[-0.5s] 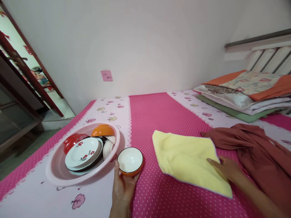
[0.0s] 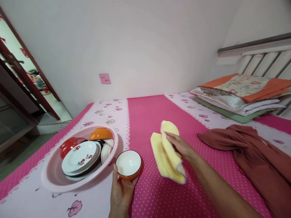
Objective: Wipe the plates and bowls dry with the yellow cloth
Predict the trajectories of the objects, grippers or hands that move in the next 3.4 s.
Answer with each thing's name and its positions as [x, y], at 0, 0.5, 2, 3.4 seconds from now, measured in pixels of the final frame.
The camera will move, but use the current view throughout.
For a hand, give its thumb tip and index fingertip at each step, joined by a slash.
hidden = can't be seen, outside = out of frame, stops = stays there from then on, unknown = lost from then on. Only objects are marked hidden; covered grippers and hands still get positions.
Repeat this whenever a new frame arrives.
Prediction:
yellow cloth: [167, 153] [162, 158] [161, 163] [155, 202]
small orange bowl with white inside: [128, 165] [128, 165] [130, 166] [145, 170]
left hand: [119, 164]/[120, 159] [119, 165]/[120, 159] [119, 165]/[124, 159] [140, 176]/[138, 160]
right hand: [166, 135]/[165, 133] [170, 150]/[168, 152] [155, 178]/[148, 167] [142, 182]/[135, 176]

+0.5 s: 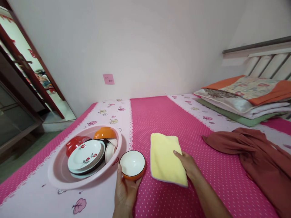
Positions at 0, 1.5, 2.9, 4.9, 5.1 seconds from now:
yellow cloth: [166, 159] [165, 164] [160, 203] [161, 205] [156, 199]
small orange bowl with white inside: [132, 165] [134, 165] [150, 170] [151, 168] [152, 167]
left hand: [123, 164]/[124, 158] [123, 164]/[128, 159] [145, 175]/[142, 160] [149, 173]/[144, 161] [146, 171]/[143, 162]
right hand: [174, 151]/[172, 153] [159, 179]/[151, 168] [146, 182]/[139, 176] [149, 181]/[141, 180] [148, 173]/[142, 164]

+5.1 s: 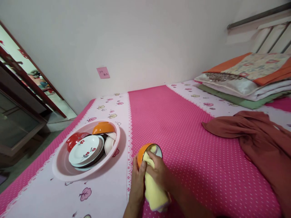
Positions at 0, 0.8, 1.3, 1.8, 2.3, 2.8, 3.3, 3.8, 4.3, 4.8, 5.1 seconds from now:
yellow cloth: [154, 185] [182, 159] [149, 172] [150, 171] [152, 172] [151, 174] [156, 173] [151, 175] [154, 172] [147, 177] [154, 173]
small orange bowl with white inside: [149, 156] [142, 162] [142, 170] [143, 170] [144, 171] [139, 164] [145, 165] [139, 167] [142, 161] [135, 164] [141, 163]
left hand: [143, 161]/[141, 153] [134, 155]/[136, 156] [150, 170]/[149, 157] [152, 170]/[152, 167] [150, 171]/[149, 161] [135, 166]/[136, 157] [146, 165]/[140, 153] [136, 165]/[131, 158] [140, 161]/[136, 154] [130, 163]/[128, 158] [138, 159]/[133, 150]
right hand: [145, 162]/[140, 154] [178, 138]/[175, 135] [158, 174]/[140, 156] [147, 173]/[139, 166] [157, 171]/[142, 158] [149, 165]/[142, 148] [151, 162]/[147, 150] [149, 164]/[143, 151] [150, 163]/[145, 151] [145, 168]/[141, 156] [150, 163]/[145, 153]

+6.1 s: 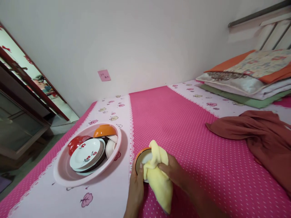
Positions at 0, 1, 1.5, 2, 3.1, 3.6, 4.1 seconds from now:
yellow cloth: [159, 176] [149, 153] [150, 157] [183, 149] [157, 174] [161, 176] [161, 176]
small orange bowl with white inside: [145, 163] hidden hidden hidden [128, 164] [137, 165] [150, 153]
right hand: [158, 165]/[152, 153] [154, 165]/[147, 152] [148, 166]/[147, 167] [179, 141]/[175, 143] [146, 174]/[144, 164] [154, 155]/[150, 150] [158, 153]/[155, 155]

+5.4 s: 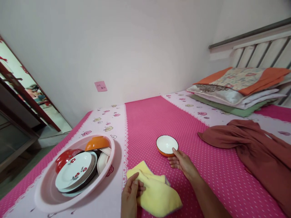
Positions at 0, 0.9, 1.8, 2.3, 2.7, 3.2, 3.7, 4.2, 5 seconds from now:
yellow cloth: [154, 191] [154, 191] [154, 191] [154, 191] [154, 191] [154, 191] [154, 191] [159, 191] [160, 170]
small orange bowl with white inside: [167, 146] [180, 139] [171, 137] stops
deep orange bowl with white inside: [97, 144] [97, 144] [97, 144] [97, 144] [97, 144] [101, 144] [91, 133] [121, 171] [131, 174]
left hand: [139, 179]/[139, 175] [137, 179]/[138, 174] [137, 178]/[138, 174] [113, 186]/[116, 181] [97, 154]/[98, 145] [103, 139]/[100, 139] [94, 138]/[86, 133] [98, 177]/[110, 162] [116, 179]/[115, 169]
right hand: [171, 148]/[171, 152] [184, 143]/[184, 145] [180, 149]/[177, 147] [140, 197]/[133, 185] [138, 197]/[133, 184] [135, 194]/[133, 184] [136, 192]/[133, 184] [135, 195]/[134, 182] [171, 152]/[169, 158]

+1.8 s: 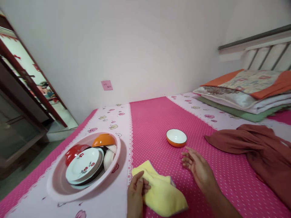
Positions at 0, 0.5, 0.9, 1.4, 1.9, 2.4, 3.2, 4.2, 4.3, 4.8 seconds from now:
yellow cloth: [159, 191] [159, 191] [159, 191] [159, 191] [159, 191] [171, 189] [170, 169] hidden hidden [168, 158]
deep orange bowl with white inside: [104, 140] [104, 140] [104, 140] [107, 140] [99, 129] [128, 168] [137, 172] [145, 177] [145, 177] [142, 179]
left hand: [142, 176]/[142, 173] [120, 182]/[122, 178] [104, 150]/[105, 141] [109, 136]/[106, 136] [102, 134]/[95, 129] [107, 171]/[116, 159] [122, 176]/[122, 166] [145, 189]/[141, 164] [147, 186]/[143, 164] [143, 177]/[138, 170]
right hand: [186, 151]/[183, 148] [143, 196]/[137, 183] [142, 195]/[137, 182] [139, 193]/[137, 182] [139, 190]/[137, 182] [139, 193]/[138, 180] [177, 153]/[175, 159] unknown

